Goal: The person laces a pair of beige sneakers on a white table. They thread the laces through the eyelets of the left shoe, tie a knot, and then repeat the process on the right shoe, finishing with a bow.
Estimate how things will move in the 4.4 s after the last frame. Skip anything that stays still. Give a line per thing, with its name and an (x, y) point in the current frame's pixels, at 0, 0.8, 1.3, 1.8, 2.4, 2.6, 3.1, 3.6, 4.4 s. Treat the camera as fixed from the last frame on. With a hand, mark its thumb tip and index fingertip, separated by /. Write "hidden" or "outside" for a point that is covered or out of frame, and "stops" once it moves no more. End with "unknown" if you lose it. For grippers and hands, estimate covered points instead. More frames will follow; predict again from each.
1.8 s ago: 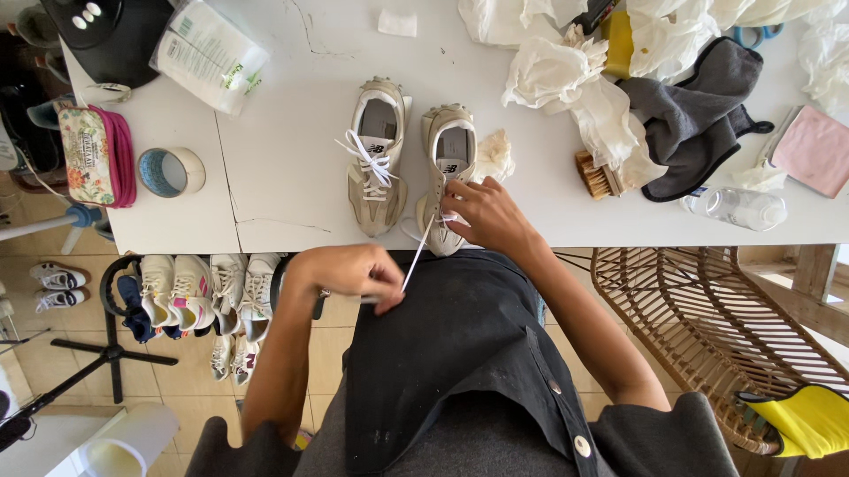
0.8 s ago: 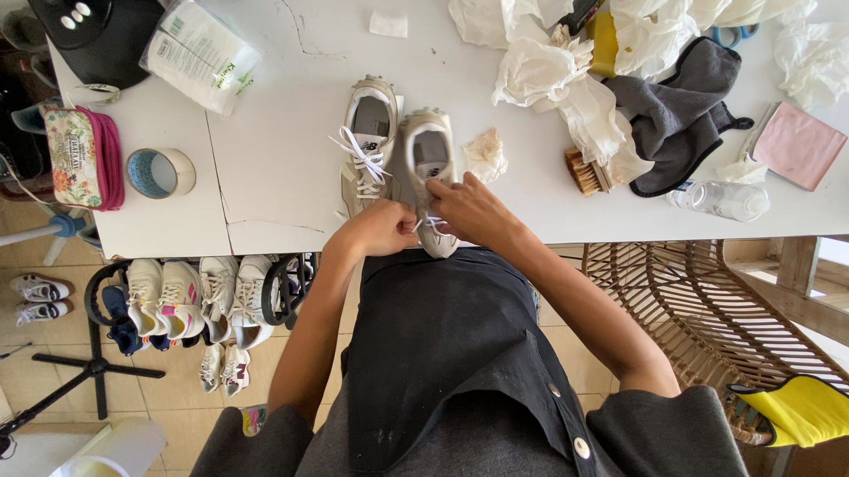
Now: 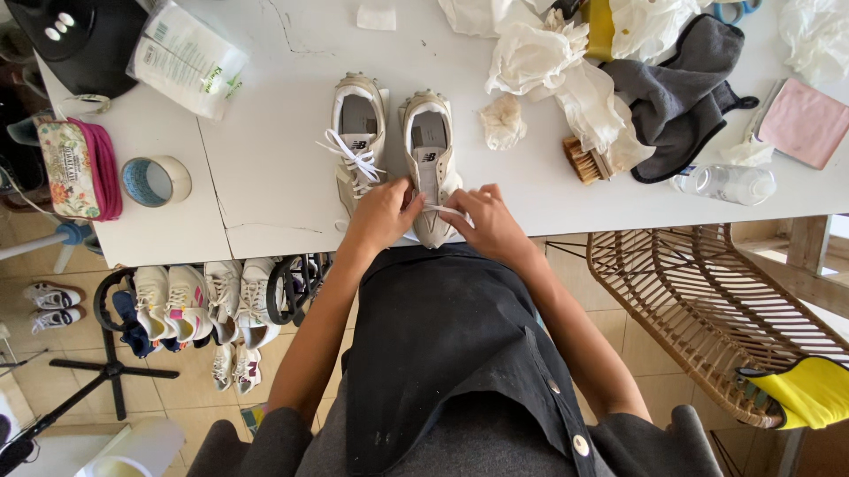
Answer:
white shoelace: (436, 209) (411, 223) (427, 221) (431, 213) (418, 211) (421, 212) (432, 218) (505, 187) (459, 200)
left hand: (428, 196)/(407, 204) (406, 222)/(403, 203) (436, 241)/(433, 223) (437, 219)/(437, 213) (423, 194)/(425, 200) (427, 200)/(427, 202) (447, 204)/(438, 203) (437, 220)/(428, 212) (429, 230)/(433, 200)
right hand: (440, 216)/(450, 215) (450, 239)/(448, 254) (436, 223)/(441, 231) (443, 216)/(444, 222) (439, 185)/(447, 178) (448, 185)/(455, 178) (450, 212)/(461, 207) (576, 169)/(583, 176) (464, 198)/(468, 189)

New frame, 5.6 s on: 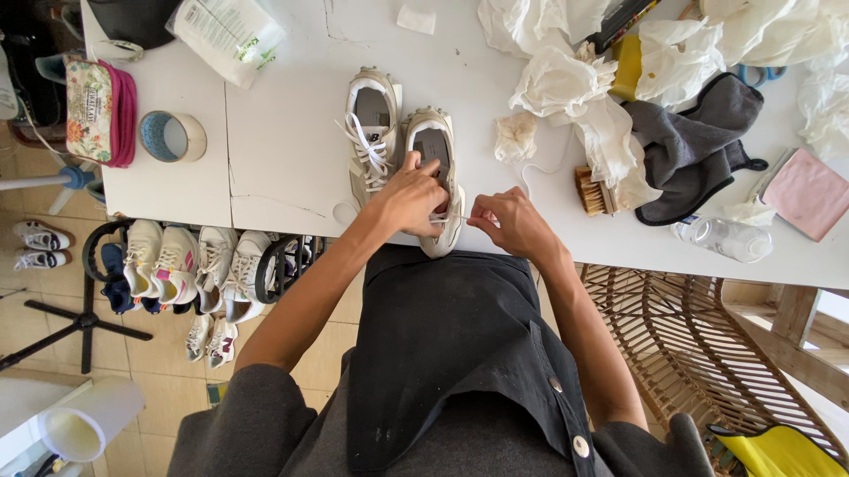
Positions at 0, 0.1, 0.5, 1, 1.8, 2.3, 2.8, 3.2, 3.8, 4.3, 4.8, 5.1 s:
beige sneaker, partly laced: (434, 180) (434, 180) (435, 181) (437, 178) (459, 186) (459, 186) (459, 186) (459, 186) (459, 186) (459, 186) (461, 178) (460, 179)
white shoelace: (464, 220) (464, 218) (460, 221) (440, 216) (447, 221) (483, 293) (505, 340) (497, 364) (490, 362) (461, 226) (447, 213) (454, 221)
left hand: (435, 230)/(428, 212) (429, 228)/(428, 211) (428, 228)/(436, 206) (421, 211)/(412, 208) (385, 258)/(389, 266) (445, 172)/(422, 254) (589, 272)/(611, 217) (582, 283)/(566, 240) (571, 326)/(562, 251) (446, 250)/(463, 184) (446, 229)/(464, 185) (459, 231)/(462, 181)
right hand: (469, 224)/(477, 221) (470, 223)/(476, 219) (467, 225)/(472, 222) (451, 215)/(456, 214) (478, 235)/(472, 225) (588, 241)/(581, 235) (601, 213)/(662, 224) (644, 231)/(666, 239) (620, 232)/(646, 230) (477, 228)/(475, 220) (458, 211)/(456, 197) (463, 220)/(462, 210)

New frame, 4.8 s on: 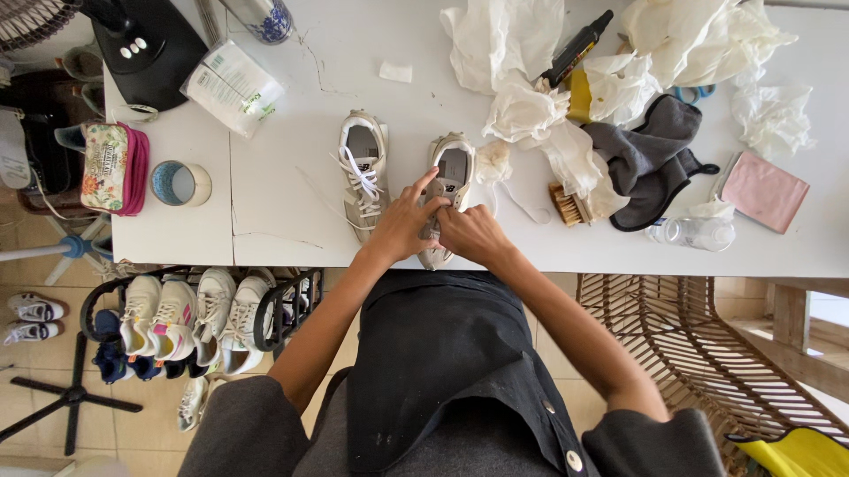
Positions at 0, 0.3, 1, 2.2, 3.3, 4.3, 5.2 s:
beige sneaker, partly laced: (446, 199) (445, 198) (447, 205) (461, 226) stops
white shoelace: (436, 232) (443, 236) (451, 235) (502, 273) (529, 319) (532, 304) (455, 242)
left hand: (437, 245)/(449, 202) (449, 245)/(447, 198) (435, 234)/(423, 234) (530, 226)/(538, 155) (549, 252)/(521, 223) (501, 322)/(485, 317) (447, 235)/(442, 225)
right hand: (446, 229)/(444, 217) (451, 235)/(450, 225) (462, 229)/(467, 227) (550, 191)/(588, 155) (576, 187)/(585, 183) (591, 163)/(586, 148) (449, 228)/(452, 226)

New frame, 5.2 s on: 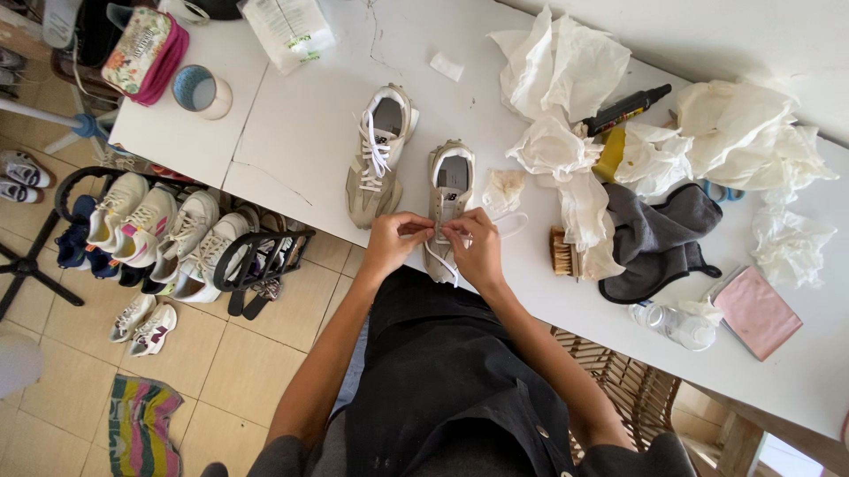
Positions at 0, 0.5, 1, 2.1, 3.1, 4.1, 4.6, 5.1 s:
white shoelace: (442, 244) (437, 246) (426, 262) (442, 252) (440, 252) (431, 252) (450, 257) (451, 254)
left hand: (436, 234)/(435, 223) (425, 229)/(423, 227) (410, 268)/(416, 251) (441, 229)/(429, 226) (432, 228)/(422, 243) (415, 283)/(416, 252) (457, 279)/(460, 255) (460, 257)/(457, 250)
right hand: (441, 228)/(444, 227) (434, 249)/(447, 230) (435, 246)/(451, 245) (455, 253)/(446, 213) (441, 256)/(451, 229) (466, 271)/(465, 285) (454, 266)/(459, 272) (464, 250)/(468, 262)

